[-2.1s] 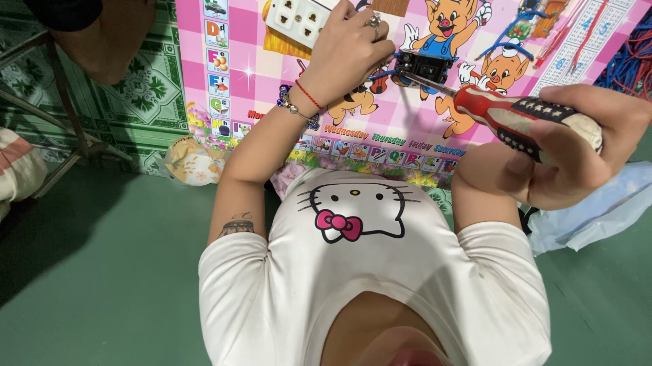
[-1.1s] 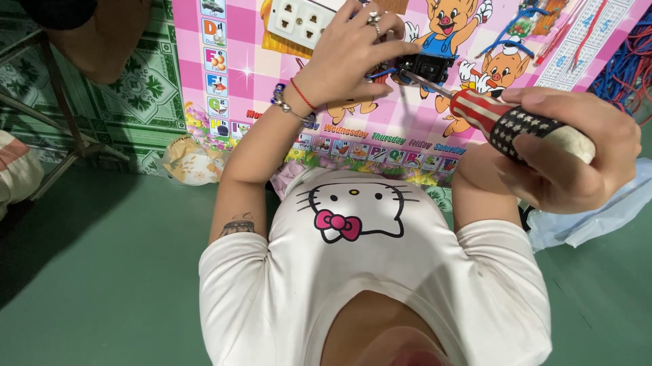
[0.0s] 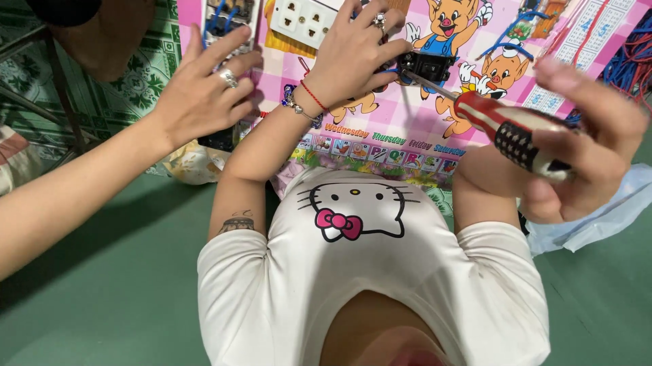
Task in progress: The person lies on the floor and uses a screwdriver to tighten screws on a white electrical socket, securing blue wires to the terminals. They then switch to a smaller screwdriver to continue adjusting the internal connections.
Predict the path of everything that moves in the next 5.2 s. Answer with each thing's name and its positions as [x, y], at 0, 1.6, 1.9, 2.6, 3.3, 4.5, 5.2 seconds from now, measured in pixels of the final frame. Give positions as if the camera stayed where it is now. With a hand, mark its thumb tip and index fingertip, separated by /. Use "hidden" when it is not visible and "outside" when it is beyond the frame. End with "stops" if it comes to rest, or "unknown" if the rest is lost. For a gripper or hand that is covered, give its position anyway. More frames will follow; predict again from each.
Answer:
flag-pattern screwdriver: [494, 120] hidden hidden [588, 69] [573, 84] [545, 75] [582, 65]
white socket plate with blue wires: [226, 20] hidden hidden [309, 77] [371, 60] [400, 61] [428, 97]
cream and black outlet box: [218, 138] hidden hidden [262, 108] [274, 79] [289, 42] [345, 41]
left hand: [392, 72]/[405, 43] [357, 163]/[360, 142] [284, 128]/[276, 111] [269, 119]/[269, 83] [308, 93]/[322, 62] [330, 75]/[345, 55] [339, 96]/[354, 35]

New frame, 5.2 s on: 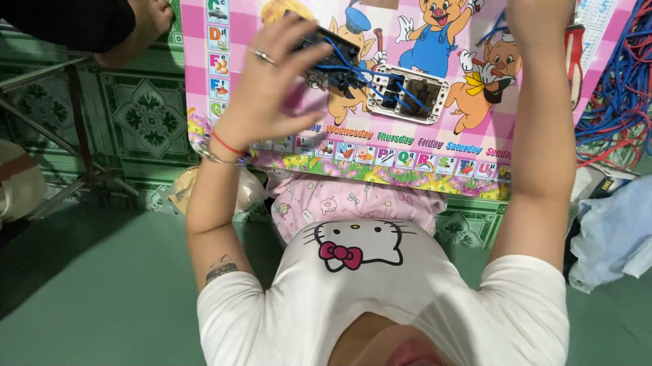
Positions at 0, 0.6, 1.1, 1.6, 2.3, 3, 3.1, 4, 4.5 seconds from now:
small clear-handled screwdriver: hidden [490, 30] [480, 27] [474, 33] [493, 47] [480, 105] [487, 105] [433, 92] [416, 109]
white socket plate with blue wires: [406, 95] [418, 71] [426, 55] [426, 70] [427, 60] [422, 82] [422, 84] [401, 88] [406, 101]
cream and black outlet box: [324, 51] [314, 37] [305, 26] [305, 26] [305, 26] [309, 29] [311, 24] [304, 1] [309, 9]
right hand: outside [489, 64]/[500, 22] [478, 50]/[486, 37] [469, 52]/[477, 45] [529, 47]/[506, 35] [483, 100]/[487, 94] [489, 103]/[493, 91] [415, 87]/[437, 84] [393, 109]/[410, 113]

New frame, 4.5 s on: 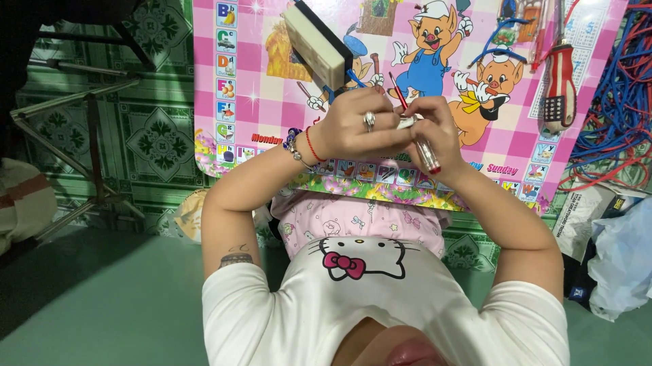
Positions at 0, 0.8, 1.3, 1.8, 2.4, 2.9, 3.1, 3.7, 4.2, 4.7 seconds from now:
small clear-handled screwdriver: [416, 132] [416, 127] [428, 122] [441, 121] [462, 118] [501, 151] [495, 155] [508, 146] [496, 155] [493, 160]
white socket plate with blue wires: [404, 123] [395, 132] [393, 110] [403, 102] [403, 103] [396, 130] [399, 131] [405, 131] stops
cream and black outlet box: [317, 45] [314, 43] [343, 46] [366, 35] [369, 42] [374, 62] [378, 62] stops
left hand: [413, 134]/[411, 131] [397, 142]/[413, 115] [358, 49]/[346, 10] [357, 85]/[366, 41] [376, 110]/[417, 69] [392, 105]/[416, 81] [393, 111]/[417, 82] [398, 111]/[419, 82] [402, 114]/[421, 83] [395, 105]/[423, 83]
right hand: [394, 132]/[410, 136] [402, 123]/[407, 133] [415, 132]/[414, 131] [428, 122]/[425, 123] [437, 112]/[450, 108] [498, 164]/[475, 144] [483, 164]/[474, 147] [494, 144]/[506, 131] [472, 149]/[481, 140] [468, 148]/[477, 150]

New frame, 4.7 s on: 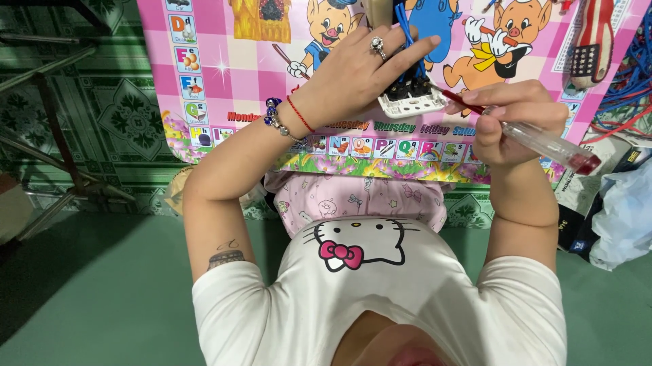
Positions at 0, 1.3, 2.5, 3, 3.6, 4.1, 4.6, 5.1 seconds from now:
small clear-handled screwdriver: [514, 129] [501, 138] [512, 91] [518, 111] [500, 99] [526, 100] [503, 106] [500, 103]
white socket plate with blue wires: [413, 99] [411, 99] [405, 83] [401, 90] [404, 95] stops
cream and black outlet box: [382, 10] [377, 13] outside outside outside outside outside outside
left hand: [398, 65]/[433, 35] [400, 68]/[430, 37] [407, 74]/[417, 22] [414, 95]/[420, 30] [406, 90]/[419, 30] stops
right hand: [485, 116]/[495, 116] [471, 115]/[481, 115] [491, 78]/[511, 73] [496, 95]/[504, 95] [441, 83]/[473, 84] [477, 77]/[499, 83] [454, 80]/[481, 86] [450, 86]/[474, 90]

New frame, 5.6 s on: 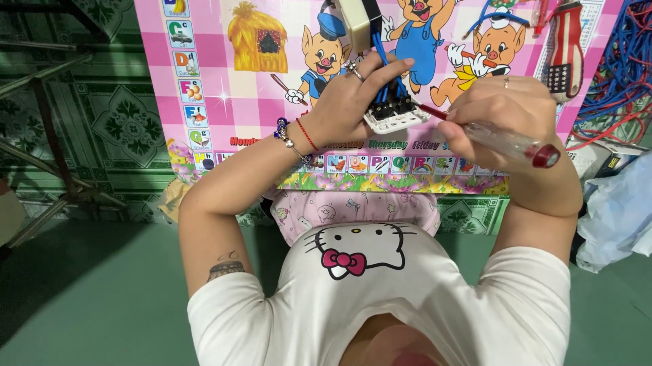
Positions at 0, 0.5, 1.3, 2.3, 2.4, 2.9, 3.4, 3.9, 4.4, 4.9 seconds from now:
small clear-handled screwdriver: [484, 133] [484, 135] [484, 123] [478, 138] [478, 138] [485, 134] [542, 120] [485, 135] [472, 140] [476, 135]
right hand: [437, 119]/[458, 124] [434, 119]/[458, 123] [434, 113]/[460, 103] [428, 115]/[453, 112] [428, 116]/[452, 113] [441, 125]/[461, 113] [488, 113]/[514, 111] [440, 121]/[460, 117] [420, 147]/[445, 128] [443, 130]/[447, 123]

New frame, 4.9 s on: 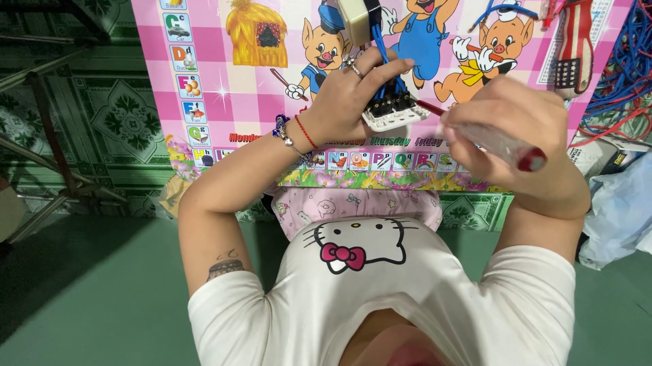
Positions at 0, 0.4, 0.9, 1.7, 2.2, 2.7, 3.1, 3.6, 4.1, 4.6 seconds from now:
small clear-handled screwdriver: [479, 134] [477, 140] [486, 130] [494, 112] [484, 124] [479, 134] [480, 128] [469, 118] [447, 118] [471, 135]
cream and black outlet box: [360, 18] [360, 19] [359, 16] [356, 8] [355, 7] [354, 8] outside outside stops
right hand: [444, 128]/[449, 121] [426, 135]/[441, 122] [447, 124]/[467, 110] [462, 120]/[533, 91] [450, 130]/[537, 124] [473, 131]/[501, 147] [483, 129]/[504, 142] [483, 113]/[502, 120] [460, 113]/[457, 114] [458, 153]/[485, 136]

